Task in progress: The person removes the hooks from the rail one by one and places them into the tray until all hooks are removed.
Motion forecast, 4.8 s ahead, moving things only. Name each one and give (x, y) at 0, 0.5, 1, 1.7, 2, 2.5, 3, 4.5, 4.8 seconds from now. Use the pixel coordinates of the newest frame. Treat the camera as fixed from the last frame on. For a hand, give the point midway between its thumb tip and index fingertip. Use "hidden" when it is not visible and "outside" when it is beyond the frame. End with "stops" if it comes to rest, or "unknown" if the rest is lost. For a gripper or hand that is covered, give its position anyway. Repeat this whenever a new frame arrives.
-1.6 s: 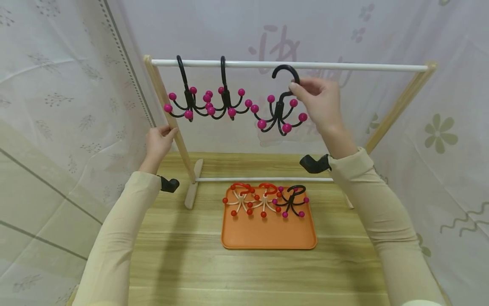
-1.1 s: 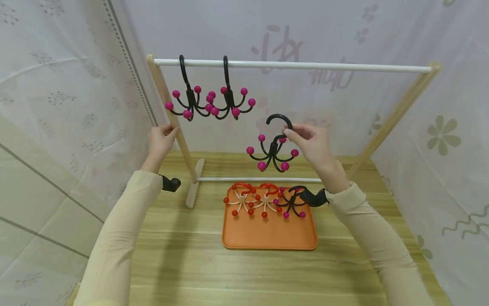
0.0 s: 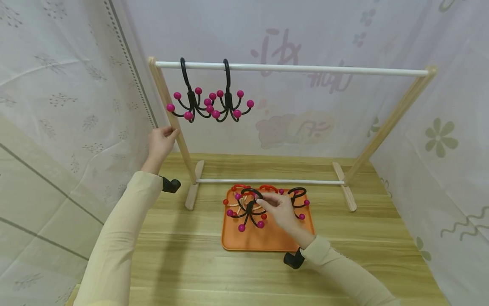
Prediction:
black hook with pink balls: (250, 208) (247, 214) (240, 220) (250, 218) (251, 222) (245, 225) stops
right hand: (252, 200) (248, 209) (241, 214) (252, 215) (251, 218) (243, 220) (241, 218) (264, 142) (267, 114)

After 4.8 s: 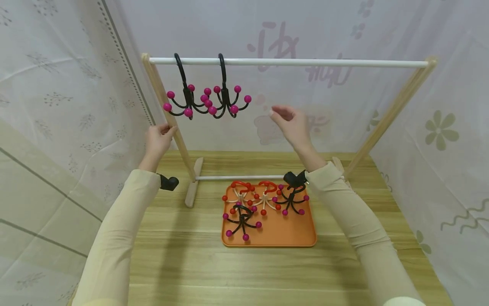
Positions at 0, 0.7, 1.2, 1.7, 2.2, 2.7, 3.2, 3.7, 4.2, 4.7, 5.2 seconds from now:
black hook with pink balls: (225, 94) (225, 94) (225, 94) (225, 94) (225, 94) (227, 96) (234, 96) (232, 86) (243, 87) (258, 113) (267, 144)
right hand: (265, 110) (245, 82) (232, 79) (219, 75) (214, 71) (216, 71) (226, 67) (225, 53) (239, 55) (255, 85) (266, 125)

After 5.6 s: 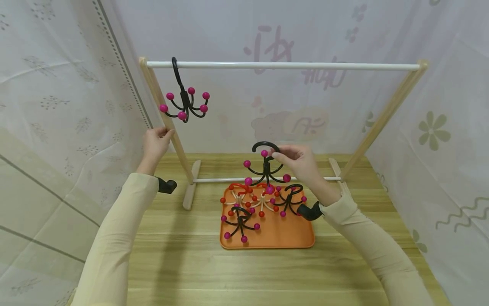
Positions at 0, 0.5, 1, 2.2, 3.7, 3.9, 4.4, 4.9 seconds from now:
black hook with pink balls: (267, 168) (271, 200) (273, 213) (268, 225) stops
right hand: (266, 154) (270, 189) (272, 205) (266, 217) (261, 135) (251, 122) (233, 97) (212, 80)

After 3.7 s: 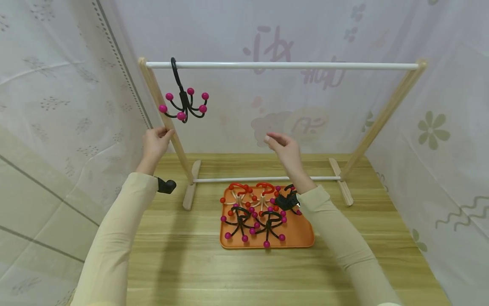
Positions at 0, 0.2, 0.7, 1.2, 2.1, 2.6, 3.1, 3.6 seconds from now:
right hand: (260, 135) (250, 122) (232, 97) (211, 80) (178, 74) (169, 71) (166, 70) (169, 73)

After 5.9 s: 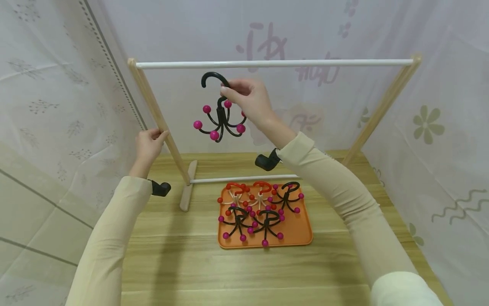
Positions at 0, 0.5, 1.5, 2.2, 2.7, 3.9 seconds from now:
black hook with pink balls: (221, 113) (245, 144) (289, 193) (295, 217) (293, 220) (294, 222)
right hand: (215, 88) (241, 123) (295, 179) (298, 205) (296, 212) (305, 209)

